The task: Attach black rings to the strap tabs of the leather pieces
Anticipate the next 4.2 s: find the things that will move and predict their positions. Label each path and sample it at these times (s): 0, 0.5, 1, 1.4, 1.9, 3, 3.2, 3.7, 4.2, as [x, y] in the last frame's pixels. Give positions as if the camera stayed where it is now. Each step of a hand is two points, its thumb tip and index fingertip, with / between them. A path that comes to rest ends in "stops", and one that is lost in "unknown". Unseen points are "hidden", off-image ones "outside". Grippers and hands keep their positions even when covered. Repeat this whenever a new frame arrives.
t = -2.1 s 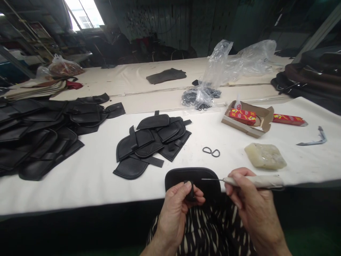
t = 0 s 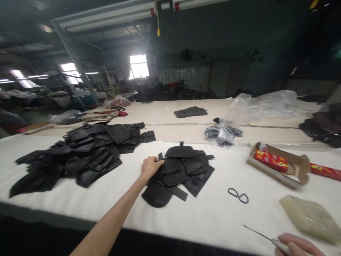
white-handled awl: hidden [307, 250] [249, 206] [250, 206] [245, 201] [245, 210] [243, 210] [236, 213] [236, 213]
black leather piece with strap tab: [159, 171] [160, 168] [193, 211] [228, 238] [228, 240] [226, 246] [225, 246] [222, 246] [222, 247]
black D-ring: [243, 198] [243, 198] [242, 194] [240, 192] [238, 188] [222, 191] [221, 192] [220, 193] [219, 196]
left hand: [161, 160]/[158, 162] [168, 156]/[163, 156] [192, 184]/[184, 180] [225, 204]/[228, 210] [223, 205]/[227, 214] [220, 210]/[223, 214] [220, 211]/[222, 217] [220, 212]/[218, 217] [219, 210]/[221, 219]

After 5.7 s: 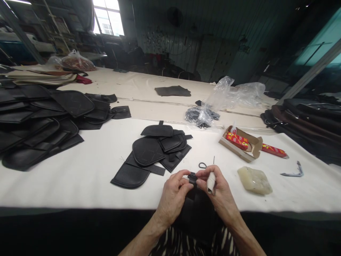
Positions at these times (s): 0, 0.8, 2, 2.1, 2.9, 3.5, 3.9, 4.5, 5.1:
white-handled awl: [212, 180] [216, 189] [197, 232] [199, 229] [206, 210] [208, 209] [208, 210] [205, 209] [204, 210]
black leather piece with strap tab: [196, 212] [196, 214] [191, 195] [191, 195] [188, 192] [188, 193] [188, 192] [186, 192] [186, 195]
black D-ring: [192, 178] [194, 185] hidden hidden hidden hidden hidden hidden hidden
left hand: [191, 184]/[192, 175] [190, 183]/[193, 184] [189, 190]/[194, 198] [189, 189]/[194, 198] [182, 189]/[193, 193] [194, 195]/[199, 200] [195, 194]/[199, 205] [188, 195]/[193, 206] [190, 198]/[194, 210]
right hand: [199, 178]/[203, 176] [201, 183]/[206, 180] [192, 228]/[183, 242] [193, 226]/[184, 237] [194, 201]/[196, 201] [196, 200]/[200, 202] [196, 202]/[200, 204] [195, 200]/[195, 199] [193, 201]/[196, 205]

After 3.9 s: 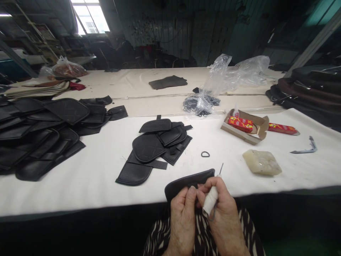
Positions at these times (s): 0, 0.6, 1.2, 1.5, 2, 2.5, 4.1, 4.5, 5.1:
white-handled awl: [212, 198] [208, 198] [207, 199] [206, 201] [221, 185] [232, 184] [312, 187] [310, 186] [263, 199]
black leather piece with strap tab: [190, 183] [188, 184] [188, 186] [188, 186] [192, 188] [199, 183] hidden [194, 174] [196, 178]
left hand: [196, 185]/[202, 194] [190, 187]/[196, 196] [191, 189]/[197, 200] [191, 188]/[196, 196] [192, 186]/[194, 192] [201, 180]/[204, 188] unknown
right hand: [198, 192]/[203, 193] [197, 190]/[197, 189] [195, 191]/[199, 195] [196, 192]/[198, 196] [209, 176]/[213, 179] [219, 174]/[224, 179] [288, 169]/[286, 179] [286, 168]/[285, 176] [244, 182]/[239, 191]

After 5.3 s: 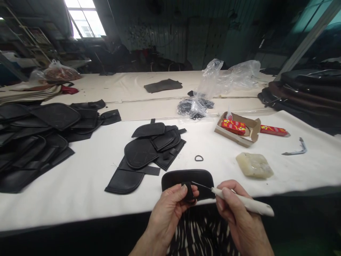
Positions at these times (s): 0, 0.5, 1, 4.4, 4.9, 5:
white-handled awl: [241, 201] [232, 199] [228, 202] hidden hidden hidden
black leather piece with strap tab: [141, 153] [141, 153] [141, 153] [138, 153] [135, 156] [130, 163]
left hand: [189, 186]/[194, 187] [188, 185]/[194, 188] [188, 185]/[192, 193] [142, 160]/[146, 154] [145, 161]/[148, 165] [137, 157]/[141, 159]
right hand: [223, 187]/[219, 197] [214, 186]/[213, 198] [209, 195]/[209, 196] unknown

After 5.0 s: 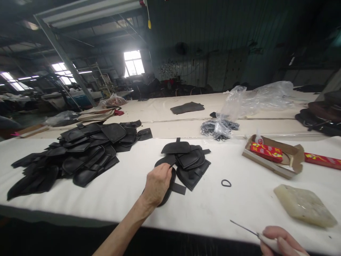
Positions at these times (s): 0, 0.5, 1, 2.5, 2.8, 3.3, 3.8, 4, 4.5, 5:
white-handled awl: hidden [268, 240] [277, 226] [229, 190] [233, 187] [239, 186] [234, 186] [235, 183] [235, 186] [233, 192]
black leather piece with strap tab: [164, 174] [208, 217] [232, 220] [214, 228] [213, 228] [213, 228] [214, 231] [213, 231] stops
black D-ring: [226, 183] [226, 183] [226, 183] hidden [225, 177] [221, 183] [220, 189] [221, 193] [220, 199] [217, 200]
left hand: [171, 169]/[173, 172] [204, 191]/[206, 200] [189, 176]/[189, 168] [214, 197]/[217, 208] [211, 194]/[213, 205] [211, 195]/[216, 203] [213, 198]/[218, 202] [213, 199]/[219, 203] [214, 202]/[221, 209] [212, 201]/[218, 209]

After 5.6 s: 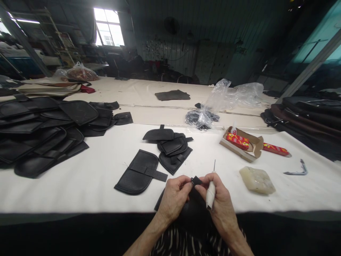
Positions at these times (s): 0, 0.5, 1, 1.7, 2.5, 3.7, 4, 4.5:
white-handled awl: [211, 192] [217, 191] [199, 233] [209, 227] [212, 214] [210, 220] [209, 220] [209, 223]
black leather piece with strap tab: [191, 213] [192, 196] [191, 198] [189, 195] [189, 197] [189, 200] [186, 203] [188, 203]
left hand: [192, 183]/[196, 189] [186, 183]/[192, 204] [194, 197]/[194, 206] [190, 193]/[194, 199] [191, 200]/[198, 202] [195, 203]/[199, 216] [198, 204]/[199, 220] [195, 205]/[196, 219]
right hand: [197, 185]/[201, 185] [204, 182]/[208, 183] [197, 231]/[190, 241] [198, 213]/[196, 210] [197, 201]/[202, 205] [197, 207]/[201, 212] [197, 211]/[200, 212] [196, 212]/[200, 214]

